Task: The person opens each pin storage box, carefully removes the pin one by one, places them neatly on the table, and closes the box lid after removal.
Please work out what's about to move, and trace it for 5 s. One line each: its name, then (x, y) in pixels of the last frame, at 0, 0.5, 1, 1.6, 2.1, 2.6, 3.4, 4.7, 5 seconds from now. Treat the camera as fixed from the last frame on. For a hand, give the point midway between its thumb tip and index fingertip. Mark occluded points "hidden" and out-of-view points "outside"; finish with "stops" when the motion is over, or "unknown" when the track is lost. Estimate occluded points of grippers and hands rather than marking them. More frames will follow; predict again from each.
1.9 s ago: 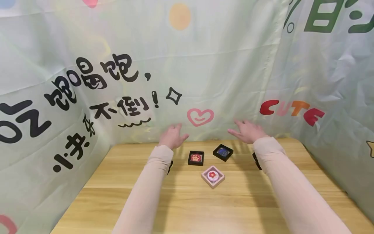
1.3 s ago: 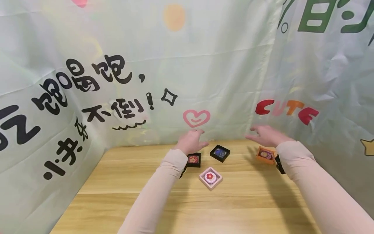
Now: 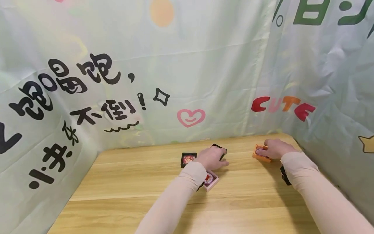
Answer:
orange hinged pin box: (262, 153) (261, 154) (260, 153) (261, 154) (258, 156) (255, 158) (247, 162) (237, 170) (237, 171)
round purple cartoon pin: hidden hidden hidden hidden (257, 155) (254, 157) (247, 162) (237, 170) (238, 170)
left hand: (231, 160) (237, 162) (237, 165) (236, 166) (235, 167) (236, 165) (236, 167) (233, 173) (231, 174)
right hand: (267, 151) (264, 153) (263, 155) (262, 157) (260, 160) (257, 160) (251, 164) (239, 172) (238, 171)

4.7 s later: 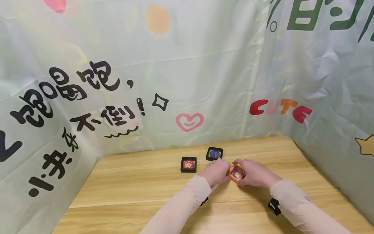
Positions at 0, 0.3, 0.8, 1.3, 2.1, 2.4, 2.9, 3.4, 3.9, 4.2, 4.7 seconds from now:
orange hinged pin box: (237, 174) (236, 174) (233, 172) (225, 173) (206, 181) (201, 185) (196, 190) (197, 194) stops
round purple cartoon pin: (237, 174) (238, 174) (233, 172) (225, 173) (206, 182) (201, 185) (196, 190) (197, 195) stops
left hand: (233, 177) (231, 178) (227, 177) (218, 180) (201, 184) (198, 186) (194, 193) (195, 197) stops
right hand: (239, 175) (238, 175) (234, 172) (226, 174) (207, 183) (203, 185) (200, 191) (202, 196) (205, 199) stops

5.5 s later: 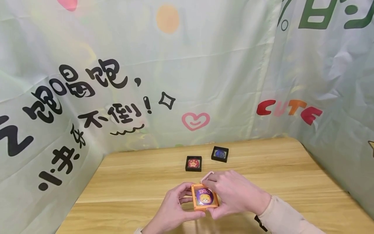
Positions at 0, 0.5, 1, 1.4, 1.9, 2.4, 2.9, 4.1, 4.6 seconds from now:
right hand: (212, 202) (215, 202) (217, 204) (214, 200) (212, 201) (211, 200) (212, 199) (212, 193) (209, 188)

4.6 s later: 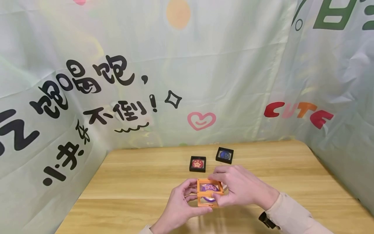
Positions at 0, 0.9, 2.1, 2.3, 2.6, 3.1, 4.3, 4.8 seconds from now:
orange hinged pin box: (210, 193) (211, 194) (211, 192) (211, 192) (212, 192) (211, 189) (204, 182) (204, 181)
round purple cartoon pin: (210, 194) (211, 195) (211, 196) (212, 196) (212, 196) (211, 194) (205, 187) (205, 187)
left hand: (211, 195) (211, 197) (212, 198) (212, 198) (213, 198) (212, 197) (205, 190) (205, 190)
right hand: (215, 190) (214, 183) (215, 178) (215, 177) (216, 176) (218, 174) (211, 189) (208, 191)

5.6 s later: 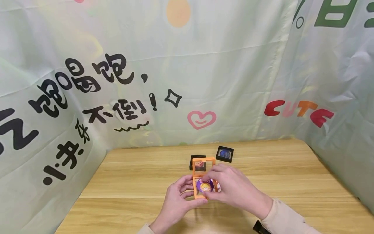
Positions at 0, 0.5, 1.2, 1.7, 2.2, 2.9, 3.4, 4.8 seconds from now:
round purple cartoon pin: (205, 186) (207, 186) (214, 185) (220, 183) (229, 182) (245, 183) (253, 186) (263, 192)
right hand: (207, 189) (210, 189) (214, 188) (222, 186) (230, 184) (245, 185) (253, 188) (263, 194)

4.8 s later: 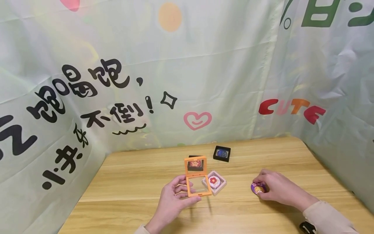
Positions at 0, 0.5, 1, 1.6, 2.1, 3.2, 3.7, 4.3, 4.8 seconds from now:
orange hinged pin box: (198, 179) (199, 180) (199, 180) (200, 180) (203, 181) (207, 186) stops
left hand: (198, 188) (199, 189) (199, 189) (200, 189) (204, 191) (208, 193) stops
right hand: (260, 191) (259, 192) (258, 193) (248, 183) (233, 172) (212, 168) (212, 170) (213, 174) (211, 176)

